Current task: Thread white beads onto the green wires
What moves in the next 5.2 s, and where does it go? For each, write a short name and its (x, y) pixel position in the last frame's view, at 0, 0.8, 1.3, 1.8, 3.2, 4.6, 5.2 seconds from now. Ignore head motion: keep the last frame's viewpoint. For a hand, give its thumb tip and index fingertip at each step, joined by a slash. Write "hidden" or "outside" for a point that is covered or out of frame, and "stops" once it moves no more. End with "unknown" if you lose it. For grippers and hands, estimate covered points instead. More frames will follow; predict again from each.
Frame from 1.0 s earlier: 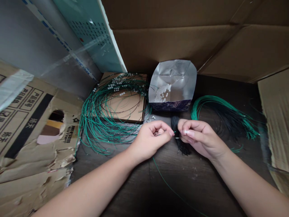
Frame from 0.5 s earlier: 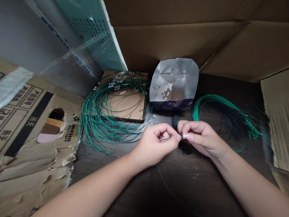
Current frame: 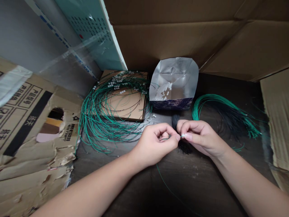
left hand: (180, 139)/(176, 142) (177, 139)/(175, 141) (178, 138)/(175, 141) (177, 139)/(175, 141) (180, 146)/(178, 149) (176, 132)/(174, 137) (180, 129)/(169, 136)
right hand: (182, 136)/(183, 140) (179, 136)/(181, 139) (179, 136)/(180, 139) (178, 135)/(181, 139) (181, 146)/(186, 148) (179, 133)/(178, 136) (181, 132)/(176, 133)

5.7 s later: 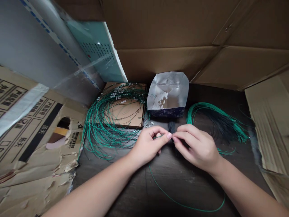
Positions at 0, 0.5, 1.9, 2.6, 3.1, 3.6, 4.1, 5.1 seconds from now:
green and black wire pair: (152, 175) (158, 173) (171, 172) stops
small white bead: hidden hidden (172, 147) (172, 147) (171, 142) (174, 140) (172, 141) hidden
left hand: (176, 136)/(169, 140) (172, 144)/(169, 143) (170, 130)/(167, 130) (173, 134)/(168, 130) (175, 136)/(172, 133) (180, 146)/(175, 141) (185, 150)/(171, 142) (181, 140)/(174, 141)
right hand: (176, 138)/(172, 138) (180, 132)/(180, 137) (177, 132)/(171, 135) (172, 136)/(165, 131) (177, 130)/(174, 130) (186, 127)/(183, 128) (177, 133)/(177, 139) (173, 135)/(175, 140)

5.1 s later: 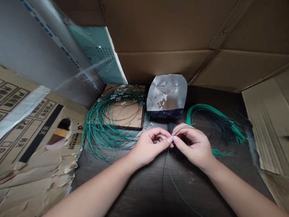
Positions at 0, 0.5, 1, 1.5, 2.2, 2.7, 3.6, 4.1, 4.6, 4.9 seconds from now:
green and black wire pair: (170, 172) (170, 172) (169, 172) (168, 172) (171, 172) (174, 172) (163, 173) (164, 174) stops
left hand: (179, 141)/(173, 141) (179, 142)/(175, 144) (171, 139)/(170, 144) (172, 137)/(170, 143) (168, 138)/(174, 133) (164, 134)/(167, 132) (172, 134)/(169, 131) (174, 136)/(171, 134) (172, 136)/(171, 133) (170, 135)/(170, 132)
right hand: (172, 136)/(174, 141) (173, 137)/(173, 139) (177, 131)/(174, 136) (172, 136)/(169, 137) (176, 135)/(167, 137) (172, 137)/(163, 134) (173, 140)/(178, 152) (173, 144)/(179, 156) (173, 142)/(184, 155) (174, 142)/(185, 155)

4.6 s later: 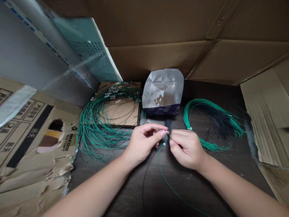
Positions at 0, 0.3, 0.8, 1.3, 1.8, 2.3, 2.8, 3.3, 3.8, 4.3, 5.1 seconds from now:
green and black wire pair: (161, 172) (162, 173) (163, 173) (162, 173) (163, 173) (163, 173) (164, 172) (161, 174) (159, 177) (158, 177) (164, 182)
small white bead: (164, 144) (164, 143) (166, 145) (165, 145) (167, 144) (165, 144) (163, 141) hidden hidden hidden (173, 138)
left hand: (168, 133)/(168, 130) (166, 132)/(167, 129) (168, 135)/(169, 132) (168, 135)/(168, 132) (169, 135)/(169, 132) (170, 135)/(169, 130) (170, 132)/(163, 122) (176, 144)/(165, 121) (174, 147)/(170, 127) (171, 145)/(168, 128) (176, 144)/(173, 148)
right hand: (170, 139)/(181, 152) (171, 139)/(182, 152) (169, 136)/(178, 150) (169, 138)/(176, 151) (170, 136)/(176, 148) (168, 137)/(172, 149) (170, 135)/(170, 142) (167, 134)/(166, 138) (173, 128)/(171, 130) (167, 136)/(167, 137) (175, 125)/(178, 128)

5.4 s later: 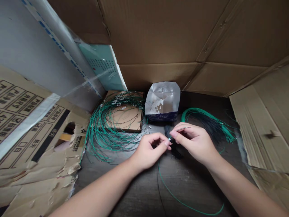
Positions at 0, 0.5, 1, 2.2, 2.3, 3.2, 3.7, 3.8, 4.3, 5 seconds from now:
green and black wire pair: (162, 179) (160, 177) (159, 181) (156, 183) (157, 183) (156, 177) (156, 175) (154, 175) (152, 173) (152, 174)
left hand: (172, 142)/(170, 147) (173, 139)/(166, 141) (171, 137)/(165, 138) (169, 135)/(163, 138) (169, 135)/(163, 137) (174, 140)/(170, 142) (173, 138)/(166, 141) (174, 138)/(167, 141) (173, 137)/(167, 141) (173, 137)/(169, 140)
right hand: (170, 133)/(172, 139) (168, 135)/(169, 141) (175, 115)/(172, 115) (166, 98)/(163, 99) (170, 109)/(167, 109) (175, 136)/(173, 136) (175, 135)/(172, 135) (173, 137)/(170, 136) (172, 140)/(174, 134) (171, 139)/(170, 138)

